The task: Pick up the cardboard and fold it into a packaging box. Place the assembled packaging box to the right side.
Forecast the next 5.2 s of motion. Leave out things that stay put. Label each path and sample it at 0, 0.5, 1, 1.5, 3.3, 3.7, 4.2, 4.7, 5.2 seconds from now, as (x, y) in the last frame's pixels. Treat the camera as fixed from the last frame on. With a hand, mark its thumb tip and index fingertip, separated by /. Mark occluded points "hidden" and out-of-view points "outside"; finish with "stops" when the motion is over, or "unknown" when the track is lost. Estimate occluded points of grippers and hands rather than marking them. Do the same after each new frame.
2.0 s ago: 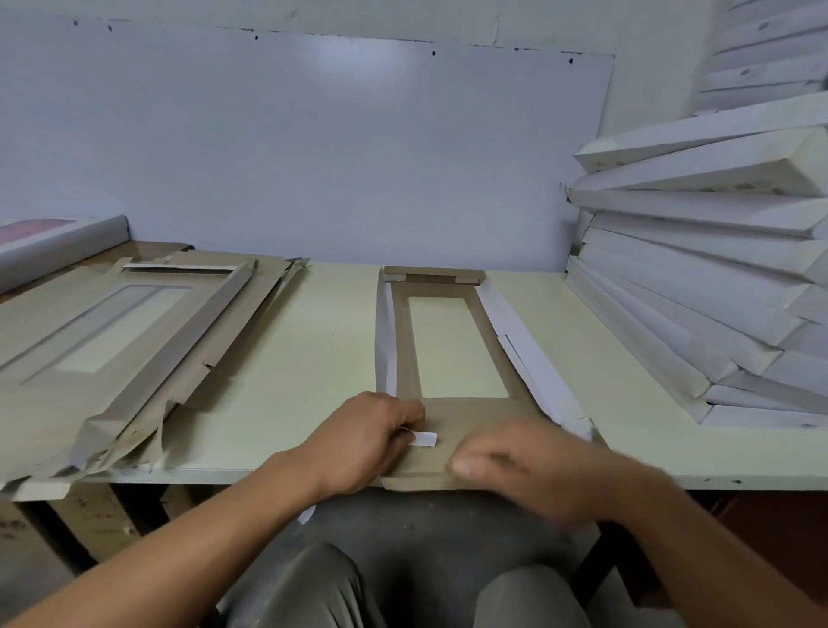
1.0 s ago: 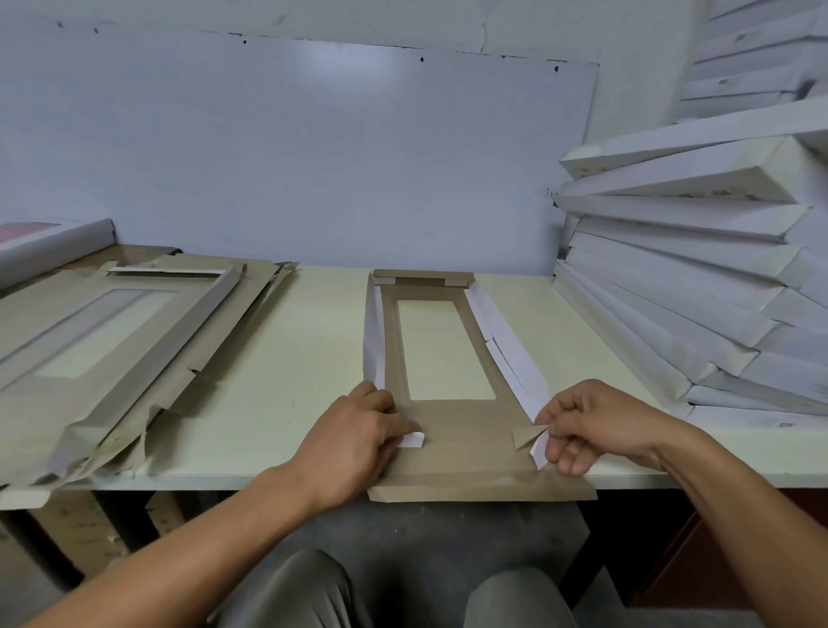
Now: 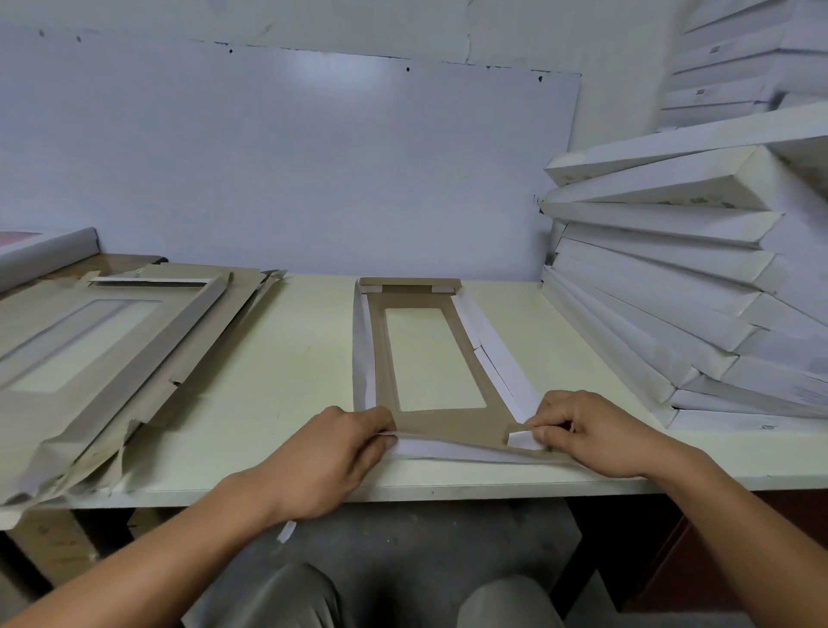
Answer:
white and brown windowed cardboard box: (435, 365) (436, 366) (433, 365) (433, 365) outside (673, 23) (702, 101) stops
white and brown windowed cardboard box: (70, 352) (70, 352) (70, 352) (70, 352) (70, 352) (70, 352) (70, 352) (70, 352) (5, 326)
left hand: (393, 433)/(379, 448) (380, 408)/(372, 432) (377, 399)/(375, 397) (400, 435)/(384, 448) (399, 443)/(397, 433) (402, 446)/(397, 445) unknown
right hand: (534, 432)/(530, 446) (538, 436)/(532, 439) (533, 417)/(518, 412) (498, 432)/(523, 455) outside unknown

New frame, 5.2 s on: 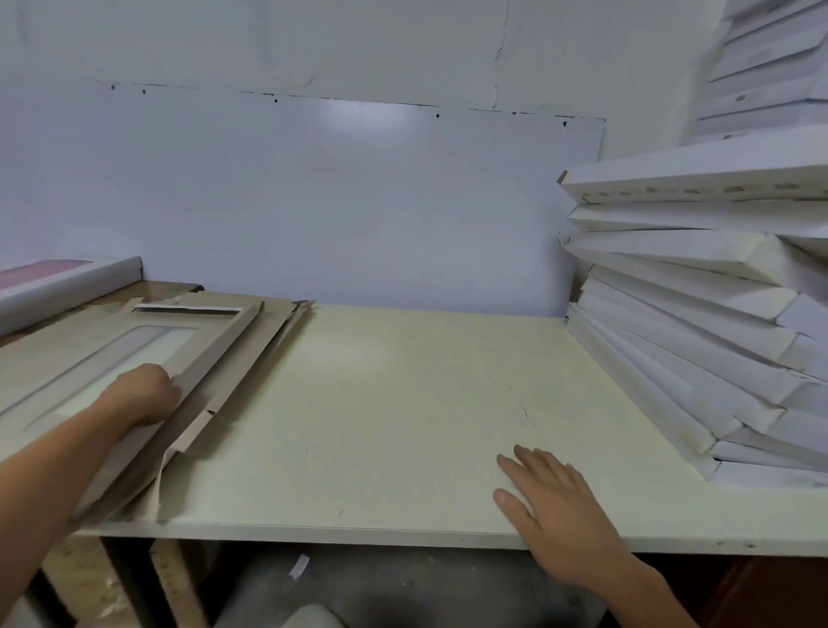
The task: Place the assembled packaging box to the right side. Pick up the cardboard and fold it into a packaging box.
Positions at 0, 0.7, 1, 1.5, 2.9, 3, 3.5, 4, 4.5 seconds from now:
white and brown windowed cardboard box: (103, 375) (259, 366) (339, 385) (432, 420) (441, 431) stops
left hand: (170, 387)/(157, 395) (256, 380)/(245, 398) (320, 461)/(329, 459) (369, 493)/(345, 500) (323, 506)/(323, 505) (325, 493)/(317, 504) (330, 447)/(307, 443) (368, 509)/(374, 443) (391, 523)/(385, 432)
right hand: (505, 486)/(499, 449) (501, 488)/(500, 444) (498, 478)/(508, 410) (530, 473)/(544, 489) (576, 531)/(555, 495) (574, 527)/(558, 502) (539, 465)/(521, 436) (525, 483)/(519, 433) (574, 516)/(548, 494)

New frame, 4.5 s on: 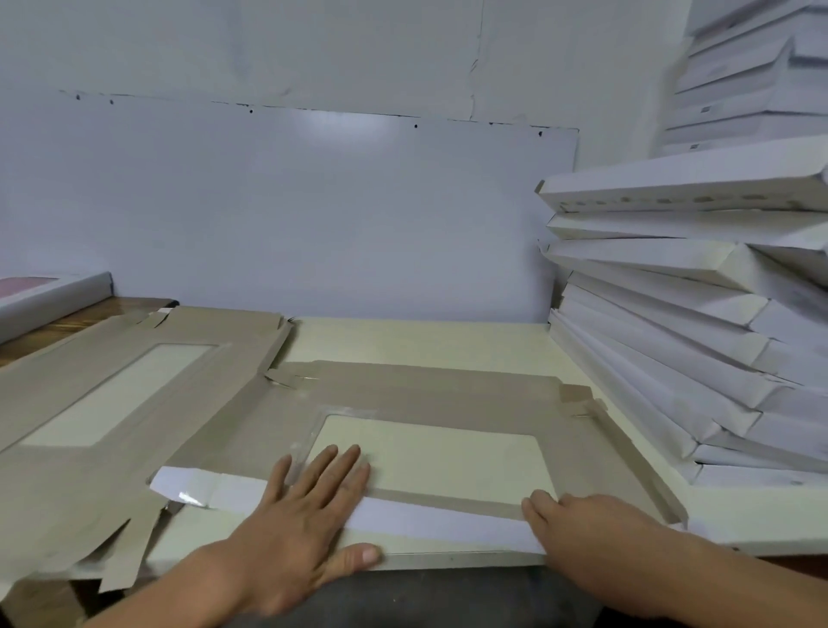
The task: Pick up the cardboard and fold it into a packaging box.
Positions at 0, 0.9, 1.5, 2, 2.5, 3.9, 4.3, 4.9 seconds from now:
white and brown windowed cardboard box: (427, 457) (428, 408) (413, 404) (417, 430) (419, 429) (427, 440) (420, 413) (424, 404)
left hand: (379, 548)/(370, 451) (366, 593)/(371, 588) (232, 391)/(266, 359) (407, 560)/(405, 479) (296, 501)/(304, 491) (337, 440)/(339, 390) (451, 598)/(435, 465) (387, 526)/(355, 526)
right hand: (563, 528)/(536, 505) (375, 429)/(362, 403) (481, 438)/(508, 448) (425, 485)/(416, 441) (537, 484)/(516, 455) (578, 502)/(618, 499) (447, 495)/(461, 515) (432, 522)/(423, 492)

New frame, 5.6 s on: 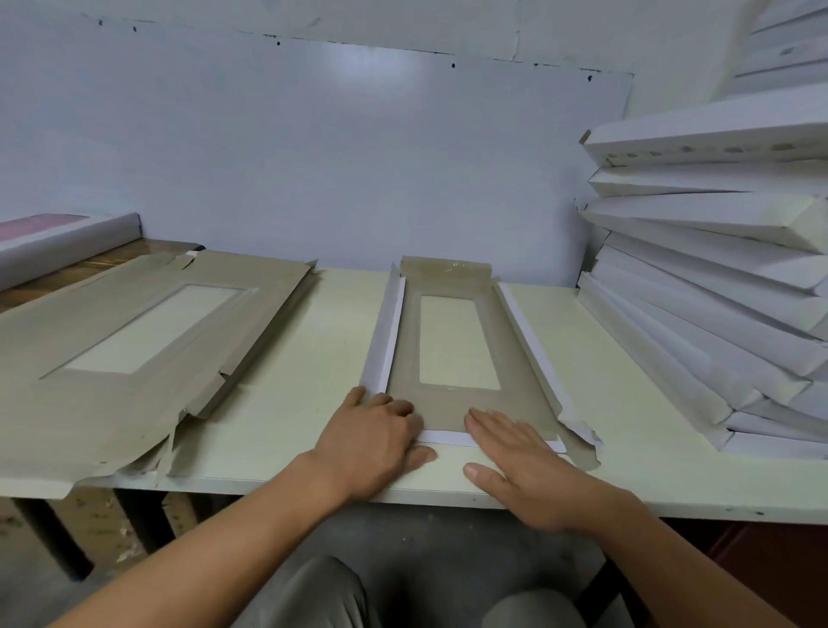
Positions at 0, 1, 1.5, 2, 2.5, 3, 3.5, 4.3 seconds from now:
white and brown windowed cardboard box: (458, 350) (459, 348) (446, 386) (456, 392) (472, 357) (467, 351) stops
left hand: (431, 443)/(407, 435) (404, 412)/(400, 407) (370, 473)/(393, 486) (292, 337)/(331, 319) (502, 566)/(526, 523) (390, 443)/(389, 457) (417, 453)/(445, 405) (420, 391)/(417, 396)
right hand: (469, 464)/(464, 413) (498, 424)/(503, 394) (585, 397)/(534, 390) (498, 475)/(516, 462) (392, 357)/(391, 373) (467, 448)/(455, 425) (484, 423)/(469, 403) (537, 413)/(512, 400)

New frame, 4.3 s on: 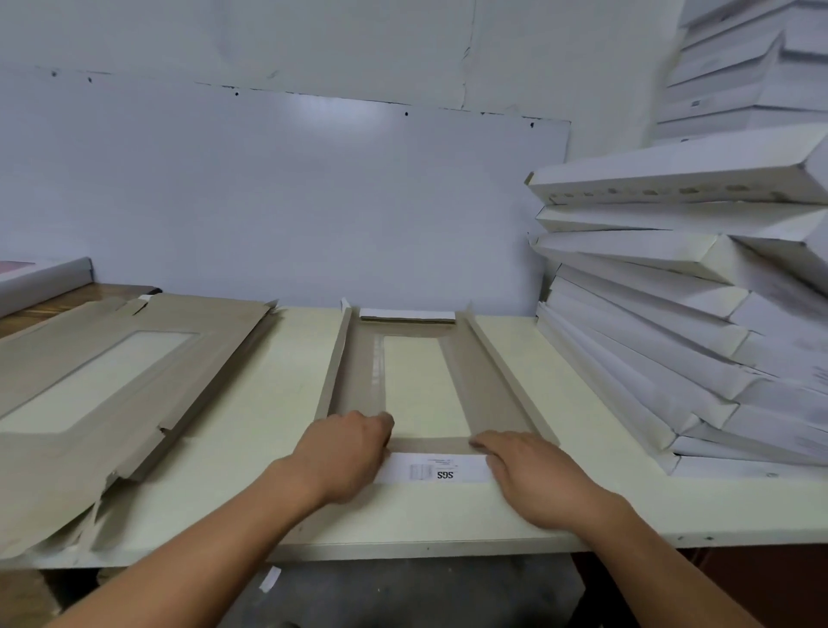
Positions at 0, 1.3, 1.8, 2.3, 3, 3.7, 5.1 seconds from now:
white and brown windowed cardboard box: (423, 388) (415, 386) (419, 398) (422, 402) (426, 399) (423, 408) (418, 408)
left hand: (372, 434)/(371, 439) (280, 451)/(325, 421) (297, 473)/(341, 454) (318, 446)/(309, 475) (292, 486)/(349, 470) (343, 465)/(338, 460) (350, 539)/(356, 485)
right hand: (492, 450)/(469, 437) (410, 449)/(437, 469) (392, 542)/(378, 496) outside/(403, 567) (527, 430)/(536, 419) (522, 478)/(498, 487) (511, 482)/(488, 444)

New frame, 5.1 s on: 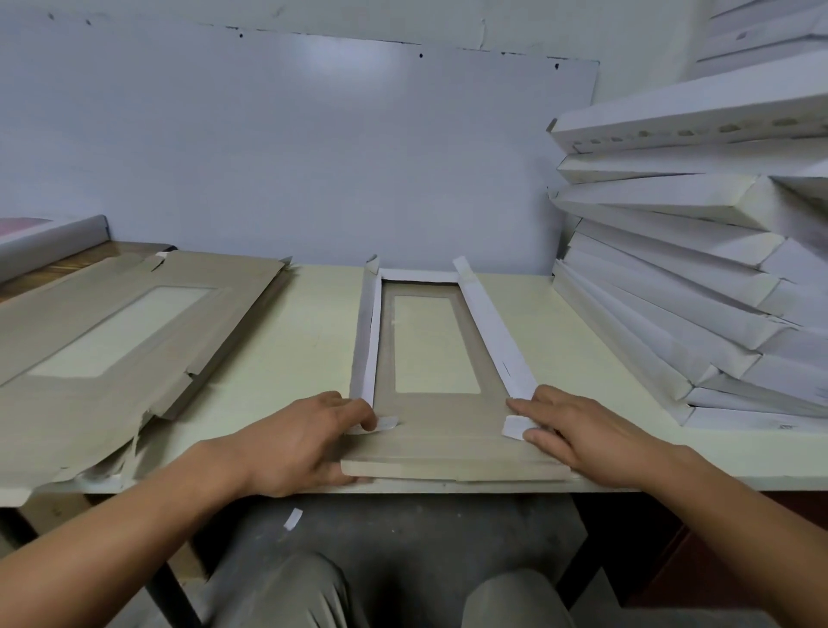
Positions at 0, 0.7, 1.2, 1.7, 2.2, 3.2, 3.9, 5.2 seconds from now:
white and brown windowed cardboard box: (435, 356) (434, 350) (435, 351) (435, 347) (414, 360) (433, 367) (425, 347) (438, 351)
left hand: (371, 474)/(375, 426) (377, 390)/(350, 409) (367, 388)/(365, 377) (391, 387)/(384, 397) (399, 456)/(408, 454) (402, 453)/(442, 420) (402, 467)/(390, 446) (408, 429)/(394, 419)
right hand: (525, 427)/(503, 392) (554, 411)/(533, 426) (514, 398)/(511, 394) (487, 420)/(507, 436) (454, 467)/(455, 451) (410, 408)/(430, 415) (449, 460)/(433, 428) (438, 449)/(451, 456)

